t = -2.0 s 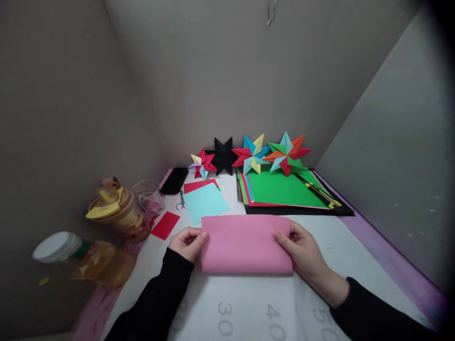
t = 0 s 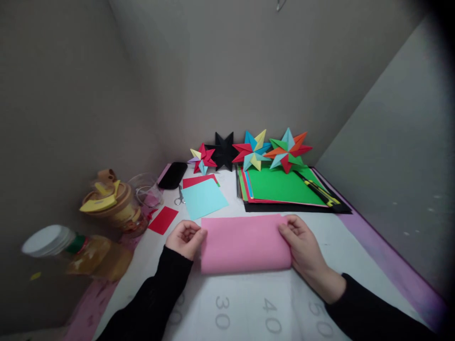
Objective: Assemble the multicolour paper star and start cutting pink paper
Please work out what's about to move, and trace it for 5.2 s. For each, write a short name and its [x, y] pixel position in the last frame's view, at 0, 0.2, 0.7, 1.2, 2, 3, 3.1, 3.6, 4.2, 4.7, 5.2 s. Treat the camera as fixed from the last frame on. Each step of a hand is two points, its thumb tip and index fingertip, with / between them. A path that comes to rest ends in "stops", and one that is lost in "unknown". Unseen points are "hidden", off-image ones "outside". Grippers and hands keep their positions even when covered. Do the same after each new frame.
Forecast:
pink paper sheet: [246, 244] [239, 242] [235, 249] [238, 274] [245, 201] [251, 226] [252, 227] [258, 229] [260, 235] [259, 241] [261, 245]
left hand: [205, 230]/[197, 230] [203, 227]/[193, 225] [202, 225]/[194, 216] [202, 245]/[205, 233] [230, 199]/[229, 200] [239, 209]/[243, 205] [240, 212]/[246, 205] [242, 214]/[250, 208] [245, 217]/[257, 216] [250, 221]/[258, 224] [247, 220]/[260, 224]
right hand: [278, 224]/[283, 223] [281, 220]/[286, 211] [277, 227]/[279, 211] [267, 237]/[262, 223] [275, 193]/[281, 188] [265, 206]/[269, 214] [264, 207]/[269, 215] [261, 205]/[256, 201] [263, 210]/[262, 221] [263, 217]/[263, 227] [262, 222]/[260, 227]

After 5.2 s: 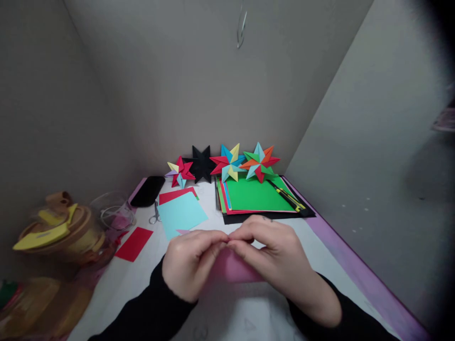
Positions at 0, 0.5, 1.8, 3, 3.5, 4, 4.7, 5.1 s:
pink paper sheet: [230, 266] [230, 267] [233, 270] [224, 274] [225, 281] [227, 284] stops
left hand: [218, 240]/[230, 243] [219, 240]/[231, 242] [222, 242]/[233, 242] [184, 253]/[174, 255] [184, 256]/[177, 268] [187, 262]/[176, 272] [185, 261]/[176, 275] [184, 261]/[172, 277]
right hand: [231, 241]/[229, 247] [231, 241]/[229, 245] [226, 245]/[227, 244] [256, 245]/[260, 251] [259, 252]/[262, 254] [264, 254]/[265, 258] [266, 255]/[266, 261] [267, 257]/[266, 263]

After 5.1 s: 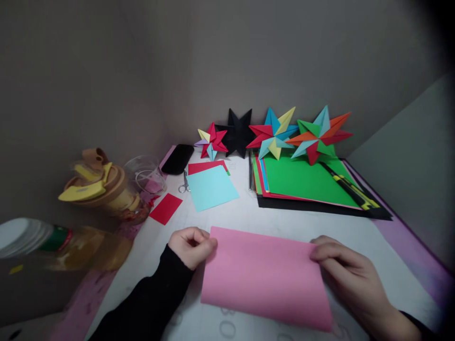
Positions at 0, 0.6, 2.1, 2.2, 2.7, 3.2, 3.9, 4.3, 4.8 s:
pink paper sheet: [264, 276] [268, 281] [275, 307] [275, 307] [275, 310] [267, 290] [269, 282] [270, 267] [270, 273]
left hand: [215, 239]/[202, 251] [217, 246]/[218, 228] [216, 276]/[229, 281] [215, 275]/[227, 279] [219, 276]/[226, 279] [213, 254]/[211, 245] [217, 243]/[214, 233] [227, 242]/[218, 242] [221, 245]/[210, 231]
right hand: [317, 256]/[315, 262] [318, 255]/[317, 262] [317, 253]/[316, 261] [317, 253]/[316, 261] [318, 254]/[317, 262] [303, 246]/[303, 241] [308, 241]/[308, 239] [320, 244]/[324, 241] [320, 246]/[323, 242]

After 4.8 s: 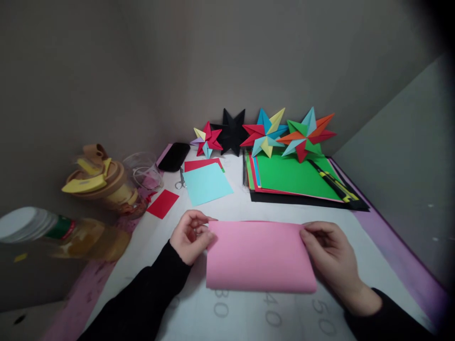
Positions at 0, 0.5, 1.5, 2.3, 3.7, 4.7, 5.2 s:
pink paper sheet: [259, 257] [259, 251] [257, 255] [258, 257] [255, 267] [252, 273] [254, 268]
left hand: [215, 232]/[205, 221] [214, 231]/[205, 228] [212, 230]/[204, 241] [213, 232]/[198, 240] [208, 229]/[200, 223] [230, 242]/[221, 240] [245, 242]/[226, 239]
right hand: [304, 233]/[306, 230] [306, 231]/[310, 229] [306, 235]/[312, 233] [307, 237]/[315, 234] [292, 233]/[296, 229] [279, 247]/[268, 241] outside/[247, 293]

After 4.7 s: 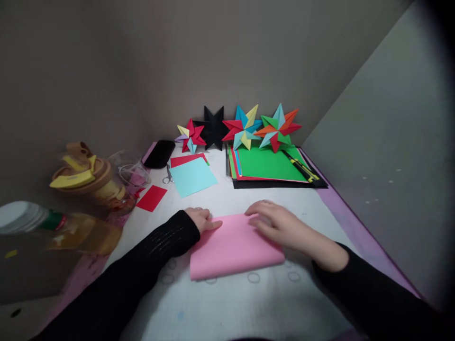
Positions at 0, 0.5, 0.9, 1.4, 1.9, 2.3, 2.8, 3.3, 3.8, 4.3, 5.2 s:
pink paper sheet: [235, 246] [237, 243] [240, 247] [234, 248] [221, 216] [219, 214] [220, 215] [222, 216] [218, 207] [223, 210] [224, 211]
left hand: [216, 225]/[209, 225] [228, 223]/[213, 224] unknown
right hand: [254, 220]/[246, 218] [238, 315]/[232, 264] outside/[196, 278] [263, 323]/[254, 269] [264, 225]/[258, 208] [233, 287]/[220, 238] [251, 203]/[250, 193] [238, 200]/[238, 198] [249, 192]/[246, 194] [263, 185]/[261, 188] [267, 185]/[268, 191]

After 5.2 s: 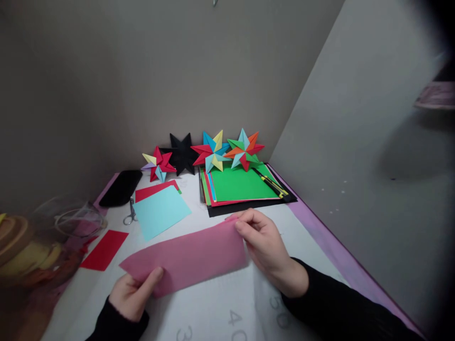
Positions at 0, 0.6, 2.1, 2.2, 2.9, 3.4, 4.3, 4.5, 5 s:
left hand: [162, 267]/[164, 270] [164, 269]/[163, 275] [229, 264]/[220, 232] [228, 271]/[222, 237] outside/[239, 294] outside/[240, 294] outside/[240, 293] outside/[240, 295] outside/[252, 322]
right hand: [236, 223]/[239, 228] [238, 223]/[248, 229] [225, 231]/[226, 223] [226, 230]/[226, 223] [226, 230]/[226, 223] [228, 230]/[227, 223] [224, 241]/[221, 248] [223, 257]/[219, 246] [234, 298]/[219, 242]

